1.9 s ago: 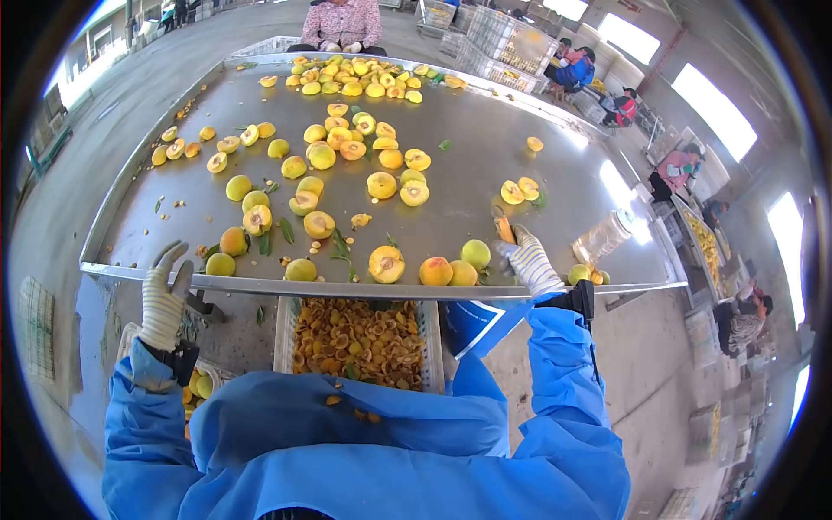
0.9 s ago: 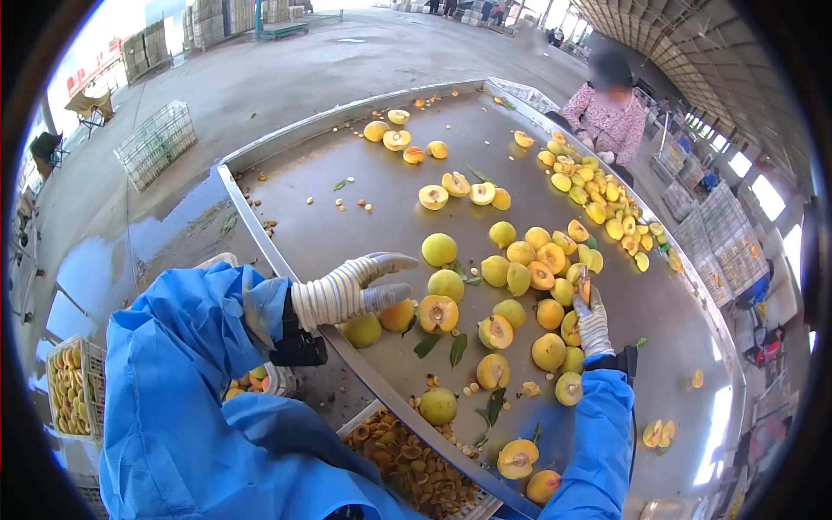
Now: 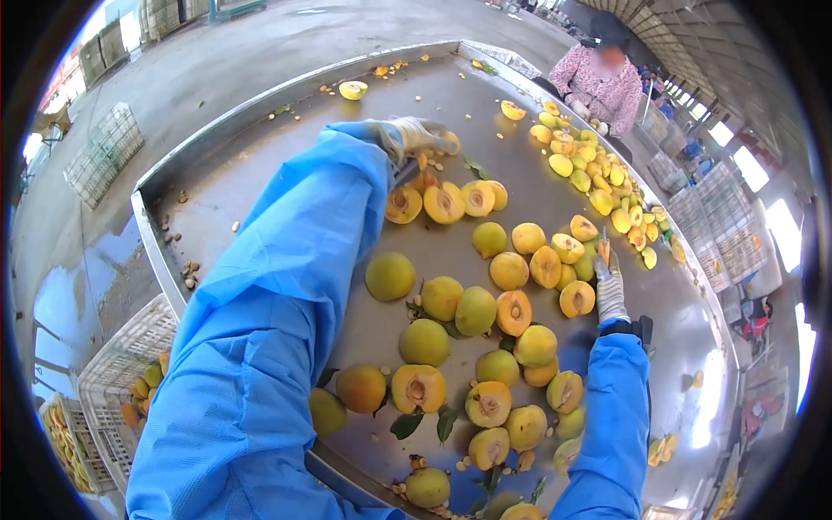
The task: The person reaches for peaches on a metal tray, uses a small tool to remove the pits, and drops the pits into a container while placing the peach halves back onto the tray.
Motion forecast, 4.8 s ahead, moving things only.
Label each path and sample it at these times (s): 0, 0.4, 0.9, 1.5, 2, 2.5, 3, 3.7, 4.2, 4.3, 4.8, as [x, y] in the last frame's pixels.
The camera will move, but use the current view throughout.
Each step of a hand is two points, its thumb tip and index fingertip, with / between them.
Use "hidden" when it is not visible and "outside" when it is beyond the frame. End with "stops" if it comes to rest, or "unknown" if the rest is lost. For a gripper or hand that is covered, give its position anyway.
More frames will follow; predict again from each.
wooden-handled pitting tool: [605, 251] [568, 264] [589, 365] outside outside outside outside outside outside outside outside
yellow peach half: hidden hidden hidden [535, 452] outside outside outside outside outside hidden hidden
heap of peach halves: [494, 299] [486, 340] [482, 404] [485, 469] stops
left hand: [457, 151]/[449, 131] [532, 270]/[536, 245] [532, 379]/[525, 340] [570, 439]/[590, 420] outside outside outside outside outside outside/[502, 517] [552, 487]/[572, 454]
right hand: [595, 258]/[600, 244] [557, 270]/[562, 248] [581, 386]/[582, 354] outside outside outside outside outside outside outside outside

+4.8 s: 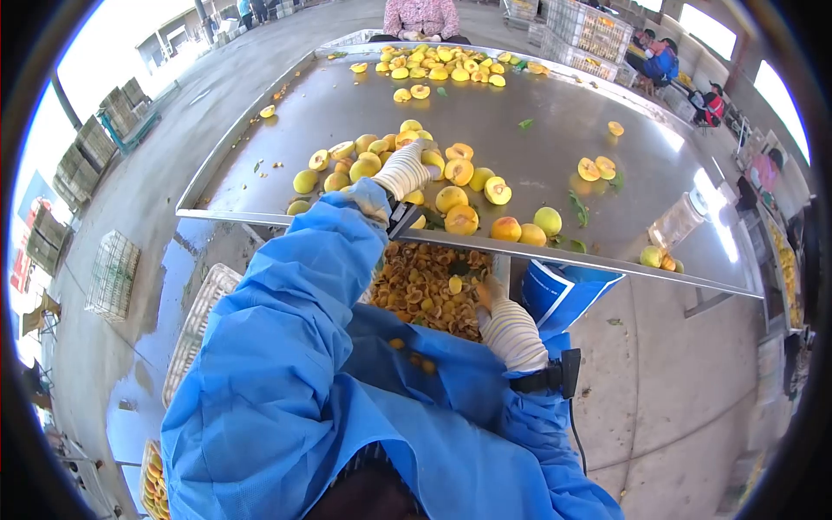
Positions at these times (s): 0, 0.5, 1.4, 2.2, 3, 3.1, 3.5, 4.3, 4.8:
wooden-handled pitting tool: [482, 294] [452, 278] [442, 294] [437, 299] [460, 287] [460, 291] [457, 294] [475, 283] [437, 292]
yellow peach half: [430, 166] [431, 259] [439, 274] [437, 277] [409, 258] [371, 259] hidden hidden hidden
yellow peach half: [459, 170] [459, 170] [459, 170] [459, 170] [459, 170] [459, 170] [459, 170] [455, 170] [425, 273]
left hand: [439, 173]/[436, 152] [416, 224]/[446, 243] [446, 247]/[458, 265] [445, 249]/[454, 263] [397, 228]/[417, 235] [358, 229]/[376, 234] [320, 237]/[318, 218] [462, 166]/[454, 154] [401, 247]/[432, 246]
right hand: [485, 311]/[497, 279] [447, 295]/[459, 282] [430, 309]/[434, 309] [434, 305]/[430, 320] [462, 294]/[444, 305] [452, 304]/[454, 303] [454, 312]/[464, 295] [465, 299]/[468, 285] [433, 307]/[450, 302]

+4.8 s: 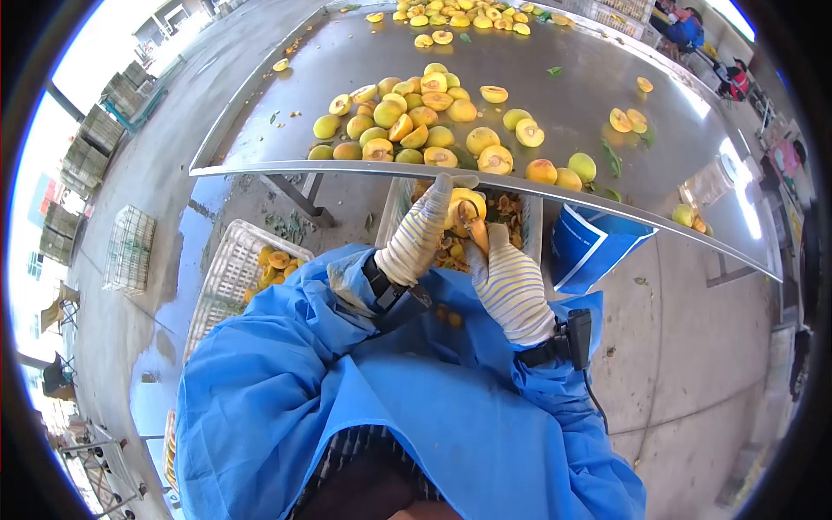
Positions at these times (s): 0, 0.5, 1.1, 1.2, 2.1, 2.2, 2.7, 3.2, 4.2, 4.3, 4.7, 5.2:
wooden-handled pitting tool: [476, 231] [479, 236] [499, 229] [485, 238] [463, 251] [464, 248] [503, 240] [506, 240] [499, 228] [489, 232] [479, 240] [470, 246]
yellow peach half: [464, 209] [465, 217] [460, 219] [460, 220] [462, 222] [463, 219] [354, 212] hidden hidden hidden hidden hidden
yellow peach half: [439, 136] [439, 136] [439, 136] [439, 136] [439, 136] [439, 136] [439, 136] [439, 136] [453, 172] [455, 200] [469, 215] [467, 223]
left hand: [439, 179]/[470, 181] [448, 180]/[474, 185] [436, 183]/[468, 188] [436, 181]/[468, 189] [464, 186]/[480, 201] [463, 180]/[481, 195] [374, 214]/[372, 206] [274, 269]/[263, 266] [440, 150]/[468, 149] [436, 168]/[465, 173] [452, 187]/[475, 191] [459, 190]/[473, 196]
right hand: [472, 247]/[490, 242] [473, 252]/[485, 244] [489, 244]/[497, 238] [476, 254]/[491, 244] [469, 251]/[455, 275] [477, 242]/[459, 269] [497, 253]/[505, 254] [501, 256]/[513, 254] [490, 246]/[494, 242] [479, 249]/[488, 241] [467, 256]/[481, 248] [460, 261]/[475, 254]

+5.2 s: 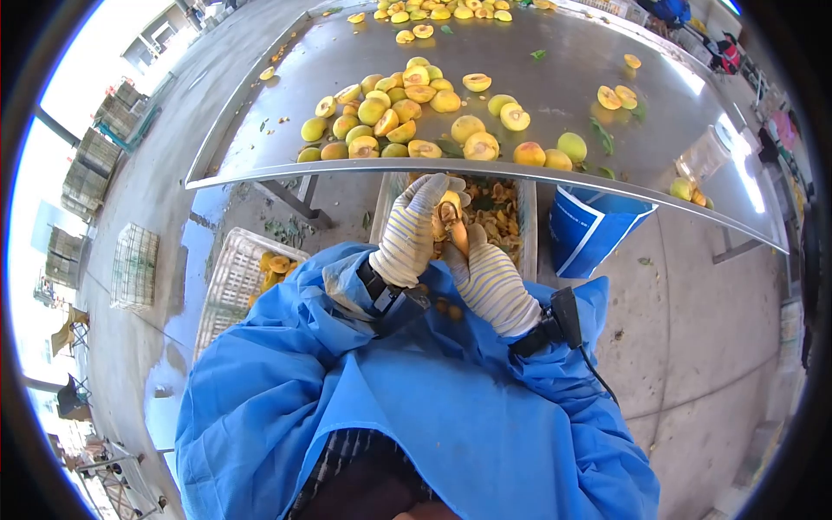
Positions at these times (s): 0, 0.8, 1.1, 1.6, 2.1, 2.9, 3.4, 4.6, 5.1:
wooden-handled pitting tool: [458, 234] [454, 237] [459, 229] [460, 229] [452, 245] [449, 240] [448, 239] [490, 231] [495, 215]
yellow peach half: [447, 209] [446, 212] [440, 206] [443, 212] [439, 231] [439, 221] [449, 211] hidden hidden
yellow peach half: [468, 129] [468, 129] [468, 129] [468, 129] [468, 129] [468, 129] [468, 129] [468, 129] [445, 125]
left hand: [437, 177]/[454, 183] [432, 168]/[462, 195] [413, 159]/[448, 178] [434, 184]/[458, 187] [437, 201]/[453, 212] [447, 173]/[464, 216] [446, 174]/[469, 205] [448, 131]/[475, 108] [433, 119]/[450, 110]
right hand: [447, 250]/[464, 242] [449, 253]/[464, 244] [453, 240]/[468, 234] [452, 246]/[474, 238] [448, 261]/[460, 248] [451, 238]/[448, 270] [454, 232]/[442, 266] [481, 242]/[491, 231] [488, 231]/[487, 229]

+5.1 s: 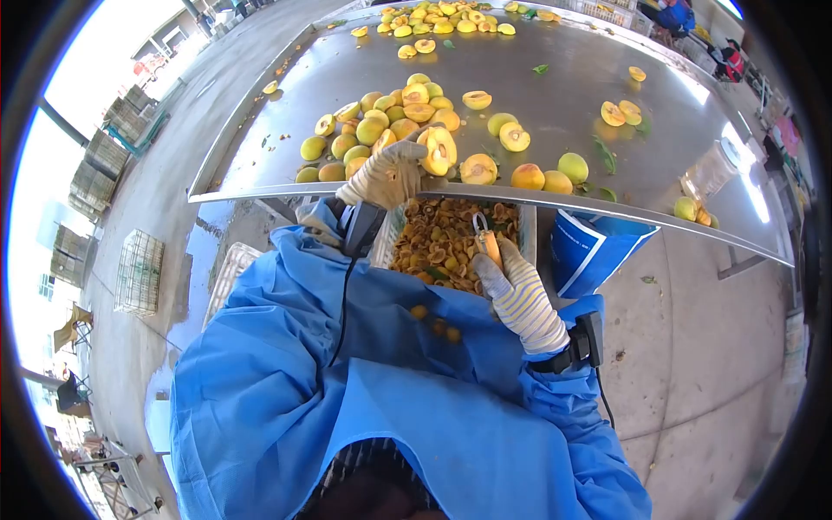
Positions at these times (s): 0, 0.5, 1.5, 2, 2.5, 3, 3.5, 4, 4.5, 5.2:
wooden-handled pitting tool: [487, 244] [464, 256] [452, 266] [456, 253] [487, 235] [485, 253] [483, 252] [482, 237] [480, 250] [449, 255]
yellow peach half: [438, 151] [441, 238] [449, 239] [451, 225] [407, 213] hidden hidden hidden hidden hidden
yellow peach half: [445, 121] [445, 121] [445, 121] [445, 121] [445, 121] [445, 121] [451, 120] [419, 160] [429, 218] [441, 235]
left hand: [424, 145]/[444, 134] [427, 207]/[460, 201] [447, 204]/[470, 220] [430, 191]/[474, 202] [419, 203]/[421, 190] [293, 250]/[289, 224] [450, 129]/[453, 110] [398, 137]/[429, 142] [419, 213]/[438, 196] [411, 206]/[441, 208]
right hand: [479, 262]/[480, 257] [452, 276]/[468, 263] [465, 255]/[446, 288] [476, 244]/[450, 270] [481, 245]/[482, 237] [487, 280]/[472, 249] [484, 275]/[489, 229] [474, 253]/[479, 239] [466, 262]/[483, 249] [438, 271]/[448, 262]

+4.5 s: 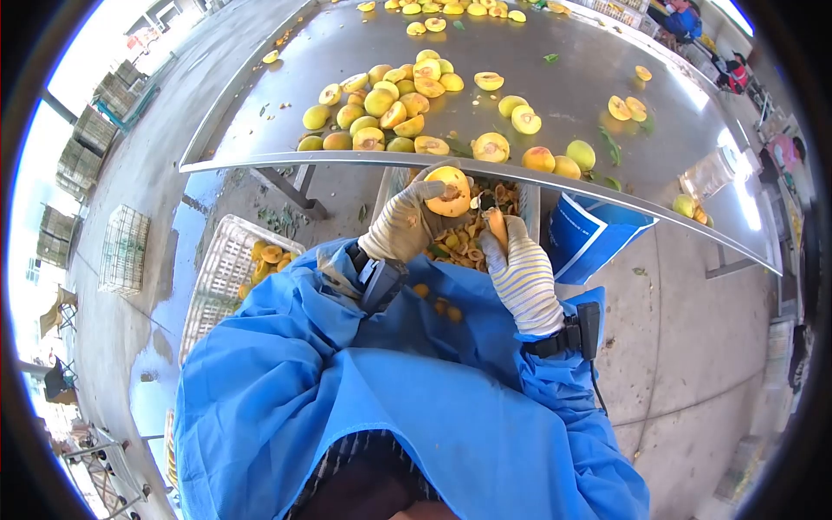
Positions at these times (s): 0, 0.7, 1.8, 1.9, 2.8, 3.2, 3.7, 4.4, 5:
wooden-handled pitting tool: [497, 226] [464, 230] [505, 236] [499, 239] [479, 245] [468, 240] [456, 254] [481, 229] [464, 239]
yellow peach half: [447, 191] [461, 208] [407, 199] [342, 193] hidden hidden hidden hidden hidden
yellow peach half: [337, 142] [337, 142] [337, 142] [337, 142] [351, 147] [360, 150] [441, 199] [449, 203] [457, 210]
left hand: [439, 184]/[456, 169] [435, 176]/[460, 181] [426, 206]/[421, 185] [362, 203]/[357, 179] [345, 148]/[345, 132] [342, 126]/[370, 128] [419, 164]/[452, 169] [424, 168]/[455, 174] [433, 188]/[458, 189]
right hand: [483, 238]/[499, 226] [453, 245]/[460, 237] [497, 246]/[514, 235] [495, 251]/[510, 238] [471, 261]/[486, 252] [458, 255]/[464, 251] [451, 269]/[468, 250] [471, 243]/[488, 238] [452, 261]/[461, 247]

